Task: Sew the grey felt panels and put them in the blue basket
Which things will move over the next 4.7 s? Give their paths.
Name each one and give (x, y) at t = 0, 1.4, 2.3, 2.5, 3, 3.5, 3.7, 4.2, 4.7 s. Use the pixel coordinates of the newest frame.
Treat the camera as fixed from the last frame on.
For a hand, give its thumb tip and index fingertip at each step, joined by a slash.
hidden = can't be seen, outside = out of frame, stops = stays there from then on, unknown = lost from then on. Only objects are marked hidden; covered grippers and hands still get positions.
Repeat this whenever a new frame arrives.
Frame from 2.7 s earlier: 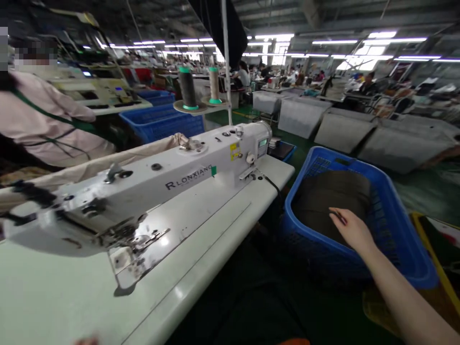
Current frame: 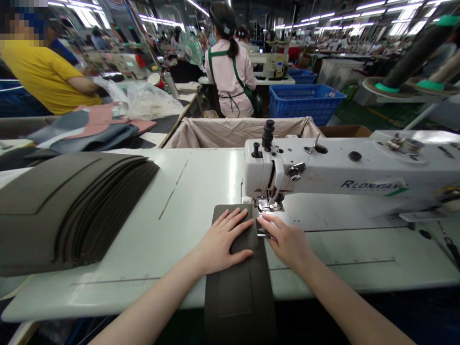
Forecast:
grey felt panel: (237, 268) (236, 246) (236, 211) (236, 204) (233, 190) (232, 176) stops
left hand: (251, 254)/(255, 221) (248, 249)/(255, 233) (245, 243)/(256, 229) (245, 242)/(255, 229) (245, 238)/(254, 226) (247, 231)/(252, 211) (248, 231)/(251, 209) (248, 232)/(251, 208) (248, 232)/(249, 205)

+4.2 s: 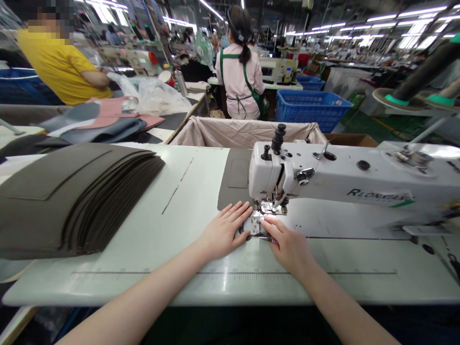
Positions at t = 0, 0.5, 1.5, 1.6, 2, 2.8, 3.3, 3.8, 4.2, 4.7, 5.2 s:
grey felt panel: (236, 174) (237, 173) (199, 224) (181, 245) (217, 270) (222, 279) (222, 276) (223, 276) (224, 276) (223, 275) (221, 277)
small thread snips: (266, 238) (265, 237) outside outside (323, 333) (288, 308) (291, 309) (294, 309) (293, 310) (291, 304) (293, 313)
left hand: (250, 233)/(254, 210) (250, 233)/(253, 207) (192, 235)/(194, 218) (169, 259)/(179, 237) (198, 272)/(213, 255) (273, 307)/(271, 308) (277, 309)/(279, 307) (280, 308)/(279, 309) (280, 306)/(280, 310) (281, 308)/(280, 311) outside
right hand: (275, 239)/(261, 222) (274, 238)/(261, 222) (275, 340)/(255, 310) outside (313, 329)/(309, 328) (292, 323)/(294, 326) (295, 323)/(297, 326) (297, 325)/(299, 328) (295, 323)/(298, 329) (295, 317)/(297, 327) (288, 320)/(286, 296)

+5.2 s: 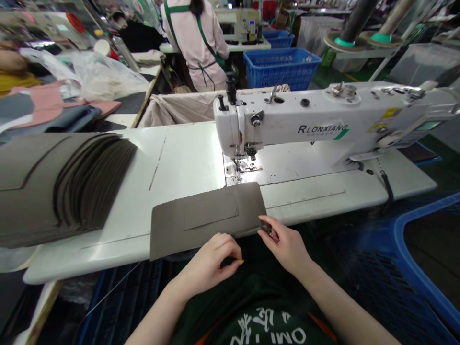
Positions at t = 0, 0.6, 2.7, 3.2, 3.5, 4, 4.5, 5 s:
grey felt panel: (208, 218) (211, 219) hidden hidden hidden (28, 165) stops
grey felt panel: hidden hidden outside outside outside (257, 238) (196, 237) (220, 212)
small thread snips: (267, 228) (256, 231) hidden outside outside (289, 253) (242, 189) (244, 191)
left hand: (239, 260)/(234, 263) (151, 260)/(165, 247) unknown
right hand: (264, 233)/(262, 220) (253, 233)/(250, 221) (427, 239)/(414, 237) outside outside (283, 241)/(266, 238) (247, 188)/(236, 177) (248, 189)/(236, 177)

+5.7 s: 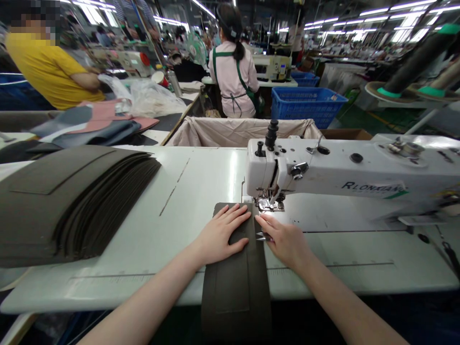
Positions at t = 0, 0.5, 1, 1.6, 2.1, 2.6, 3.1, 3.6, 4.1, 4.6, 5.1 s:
grey felt panel: (235, 266) (234, 265) (233, 247) (235, 229) (236, 208) (234, 194) (232, 178) (232, 174) (232, 173) (233, 177) (187, 241)
left hand: (246, 241)/(253, 214) (246, 241)/(254, 217) (248, 250)/(257, 229) (248, 249)/(260, 237) (246, 245)/(258, 237) (245, 239)/(256, 232) (248, 233)/(251, 211) unknown
right hand: (270, 235)/(256, 217) (270, 235)/(257, 220) (270, 234)/(258, 218) (270, 233)/(258, 219) (270, 234)/(258, 219) (271, 234)/(258, 219) (272, 235)/(258, 219) (273, 235)/(259, 219) (272, 235)/(259, 219) (272, 234)/(259, 219) (275, 237)/(262, 225)

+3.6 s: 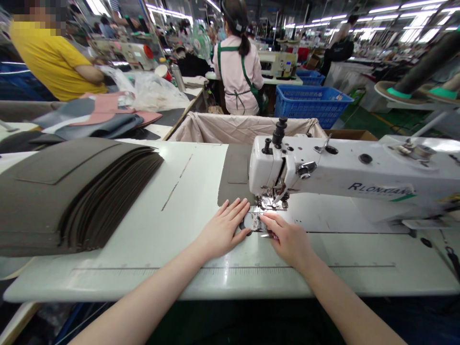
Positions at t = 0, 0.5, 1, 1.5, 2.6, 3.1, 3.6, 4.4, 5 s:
grey felt panel: (236, 171) (236, 170) (236, 173) (191, 230) (228, 267) (228, 265) (226, 264) (218, 262) (218, 262)
small thread snips: (267, 235) (267, 234) (270, 234) (270, 232) (296, 306) (295, 301) (307, 298) (291, 314) (287, 317)
right hand: (274, 233)/(261, 217) (274, 233)/(261, 217) (274, 233)/(261, 217) (277, 236)/(264, 223) (299, 320)/(297, 316) (297, 312)/(299, 316) (302, 307)/(302, 308) (288, 307)/(278, 306) (281, 311)/(283, 296)

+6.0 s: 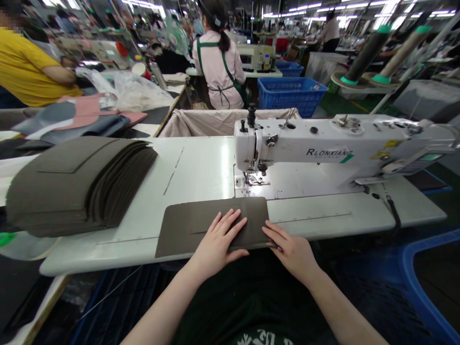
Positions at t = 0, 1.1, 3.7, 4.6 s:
grey felt panel: (213, 226) outside hidden (58, 161)
grey felt panel: hidden hidden outside (213, 240)
small thread snips: (272, 244) (287, 219) outside (247, 201)
right hand: (273, 243)/(265, 228) (274, 220)/(276, 229) outside (253, 203)/(241, 189)

